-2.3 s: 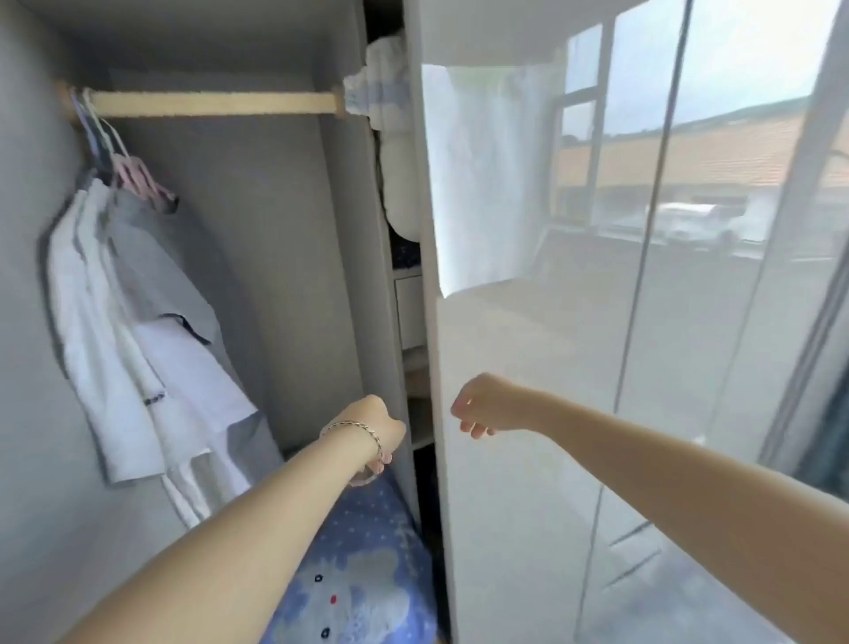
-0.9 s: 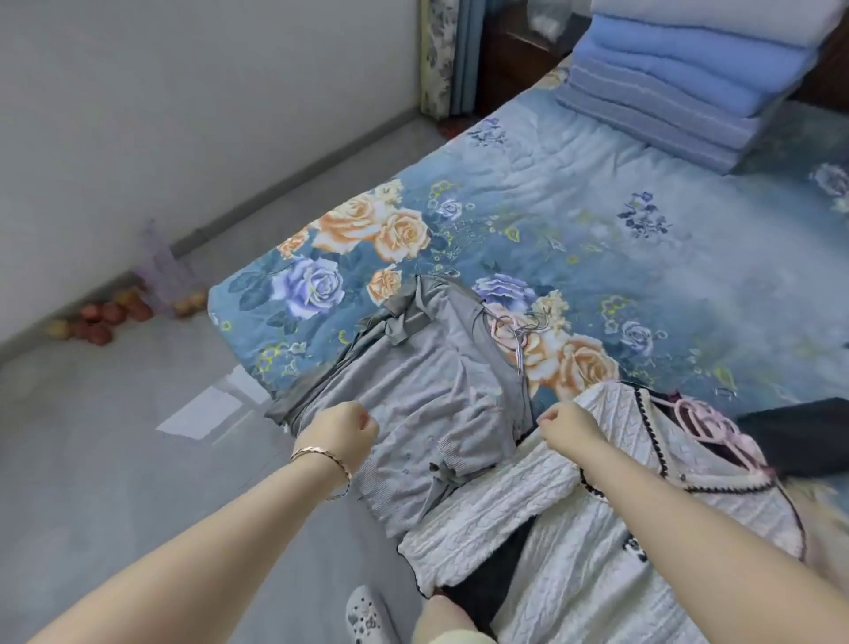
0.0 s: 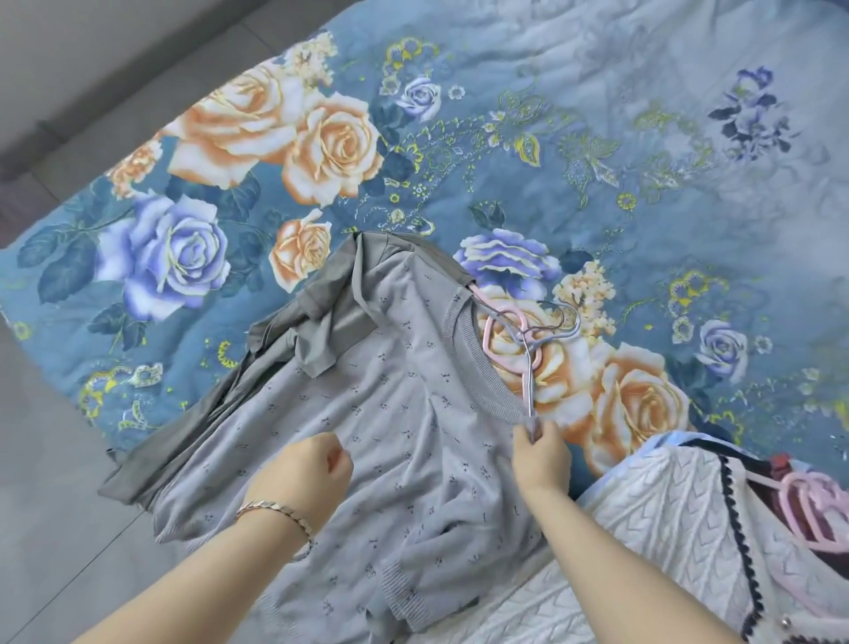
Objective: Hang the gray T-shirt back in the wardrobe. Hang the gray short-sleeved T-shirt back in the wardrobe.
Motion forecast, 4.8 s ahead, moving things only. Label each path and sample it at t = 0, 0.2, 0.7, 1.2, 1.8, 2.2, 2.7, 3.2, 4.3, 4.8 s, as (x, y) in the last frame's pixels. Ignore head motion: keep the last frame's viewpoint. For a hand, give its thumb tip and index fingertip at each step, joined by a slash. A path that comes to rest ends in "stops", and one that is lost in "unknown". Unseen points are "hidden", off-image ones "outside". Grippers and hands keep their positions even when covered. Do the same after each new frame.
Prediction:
light gray patterned T-shirt: (391, 445) (391, 455) outside hidden hidden hidden hidden hidden hidden hidden
left hand: (337, 439)/(328, 467) (314, 465)/(308, 496) outside unknown
right hand: (523, 430)/(524, 444) (545, 410)/(552, 399) (545, 596)/outside unknown

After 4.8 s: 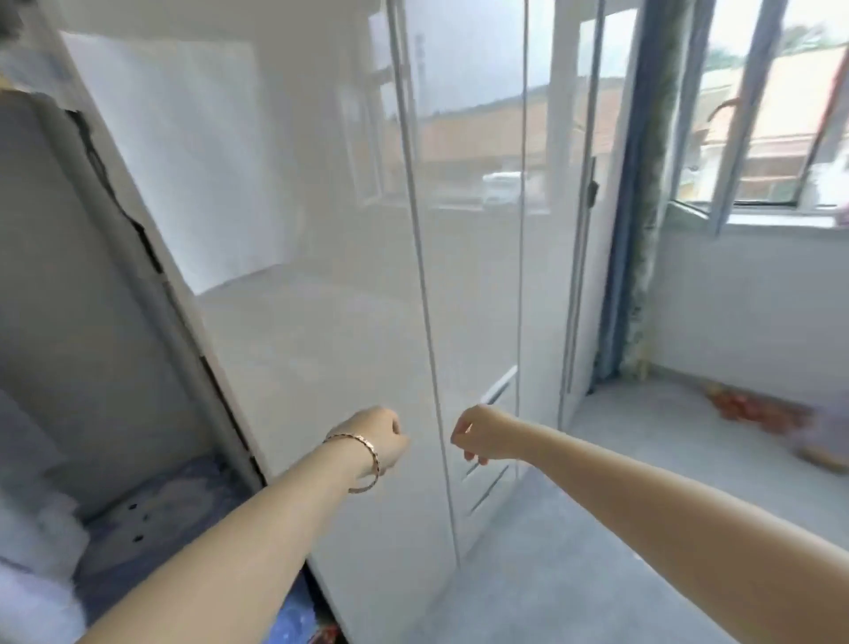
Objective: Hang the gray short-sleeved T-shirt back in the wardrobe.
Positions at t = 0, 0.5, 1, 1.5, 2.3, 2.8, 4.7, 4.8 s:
gray T-shirt with black tag: outside outside outside outside outside outside hidden (147, 467)
left hand: (389, 439)/(391, 450) outside outside outside outside outside outside outside
right hand: (456, 436)/(452, 446) outside outside outside outside outside unknown

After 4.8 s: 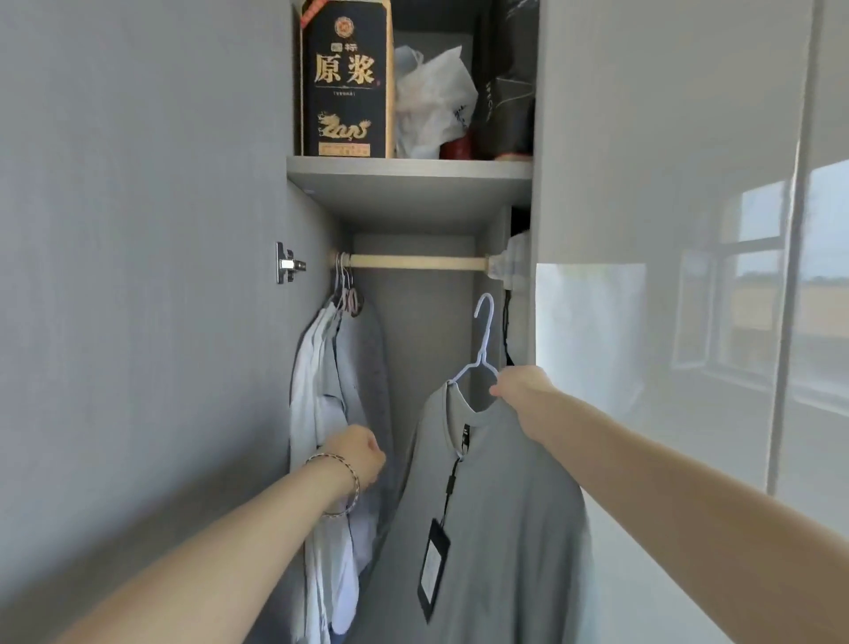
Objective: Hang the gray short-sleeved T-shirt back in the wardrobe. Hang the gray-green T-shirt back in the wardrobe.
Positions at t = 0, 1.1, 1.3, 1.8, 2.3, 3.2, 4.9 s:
gray T-shirt with black tag: (484, 544) (364, 418) (355, 428) stops
left hand: (367, 452)/(375, 465) (334, 344)/(330, 353) (364, 365)/(357, 373) outside unknown
right hand: (482, 383)/(483, 383) (353, 308)/(352, 322) (375, 355)/(376, 363) outside unknown

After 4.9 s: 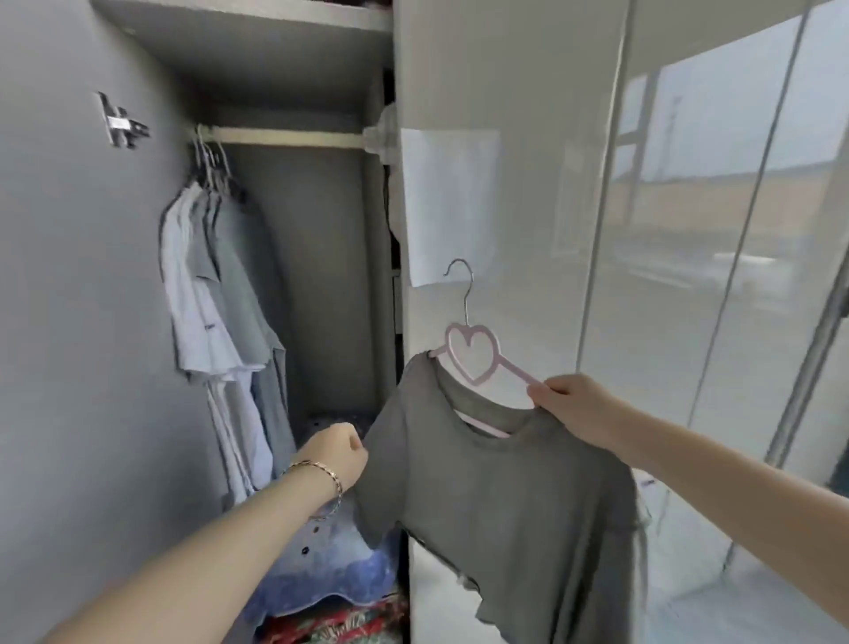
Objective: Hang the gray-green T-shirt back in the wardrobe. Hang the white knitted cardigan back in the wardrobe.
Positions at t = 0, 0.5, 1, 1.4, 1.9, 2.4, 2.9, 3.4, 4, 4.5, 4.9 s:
gray-green T-shirt: (511, 511) (366, 356) (299, 283) (258, 269) stops
left hand: (355, 448)/(362, 458) (260, 323)/(272, 329) (246, 248)/(254, 254) (269, 293)/(267, 301) (482, 426)/(477, 434) outside unknown

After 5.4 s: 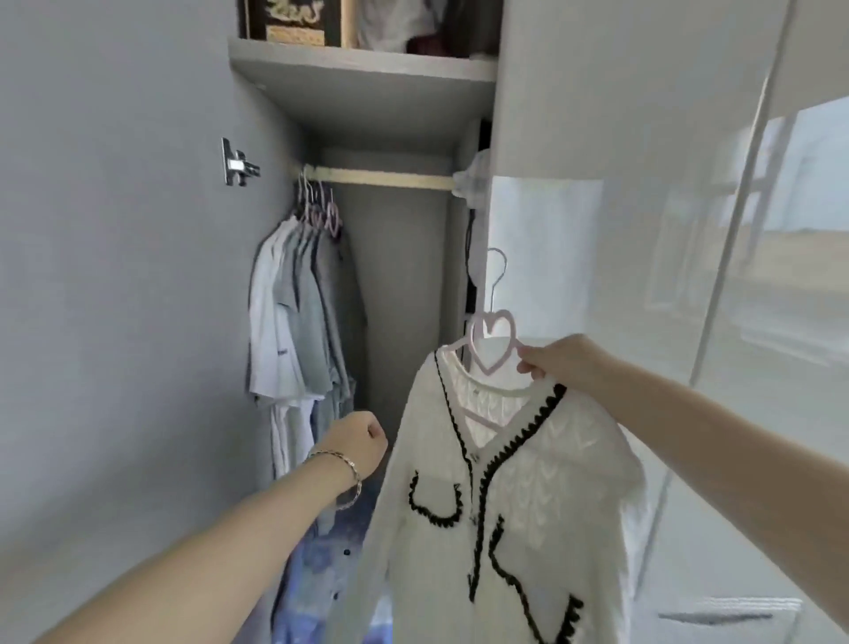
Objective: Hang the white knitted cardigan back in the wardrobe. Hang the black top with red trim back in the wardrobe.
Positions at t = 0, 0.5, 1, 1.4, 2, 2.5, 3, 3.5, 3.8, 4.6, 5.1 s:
white knitted cardigan: (497, 518) (371, 338) (347, 315) (341, 334) stops
left hand: (374, 432)/(382, 445) (317, 297)/(325, 307) (322, 280)/(322, 289) (380, 342)/(371, 351) outside unknown
right hand: (511, 346)/(518, 371) (378, 226)/(378, 236) (325, 224)/(324, 238) (394, 310)/(392, 312) outside unknown

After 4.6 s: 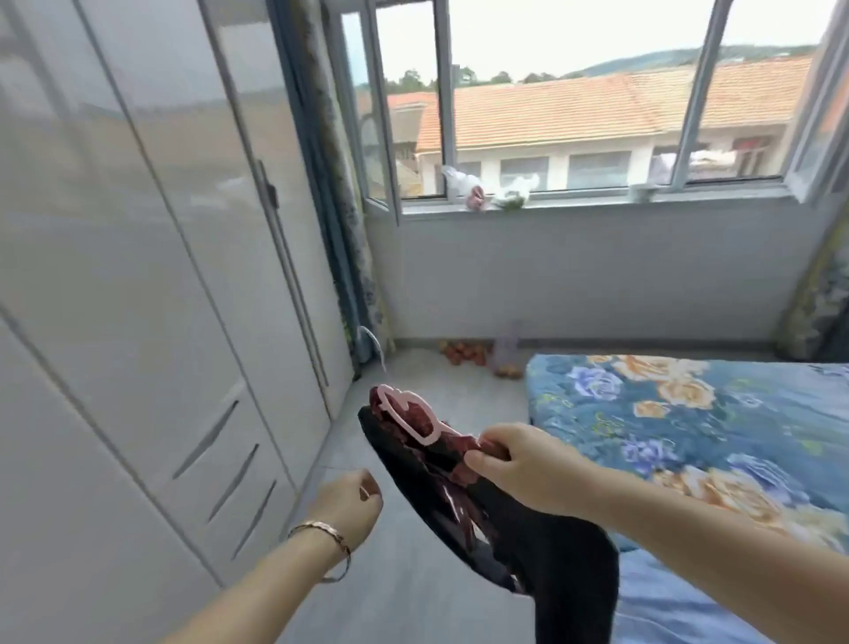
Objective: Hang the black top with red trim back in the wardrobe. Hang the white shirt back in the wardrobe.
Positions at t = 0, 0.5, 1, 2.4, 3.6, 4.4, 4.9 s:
black top with red trim: (531, 544) outside outside hidden hidden hidden hidden
left hand: (368, 492)/(377, 500) outside unknown
right hand: (460, 446)/(493, 469) outside outside outside outside outside (780, 564)/(761, 566)

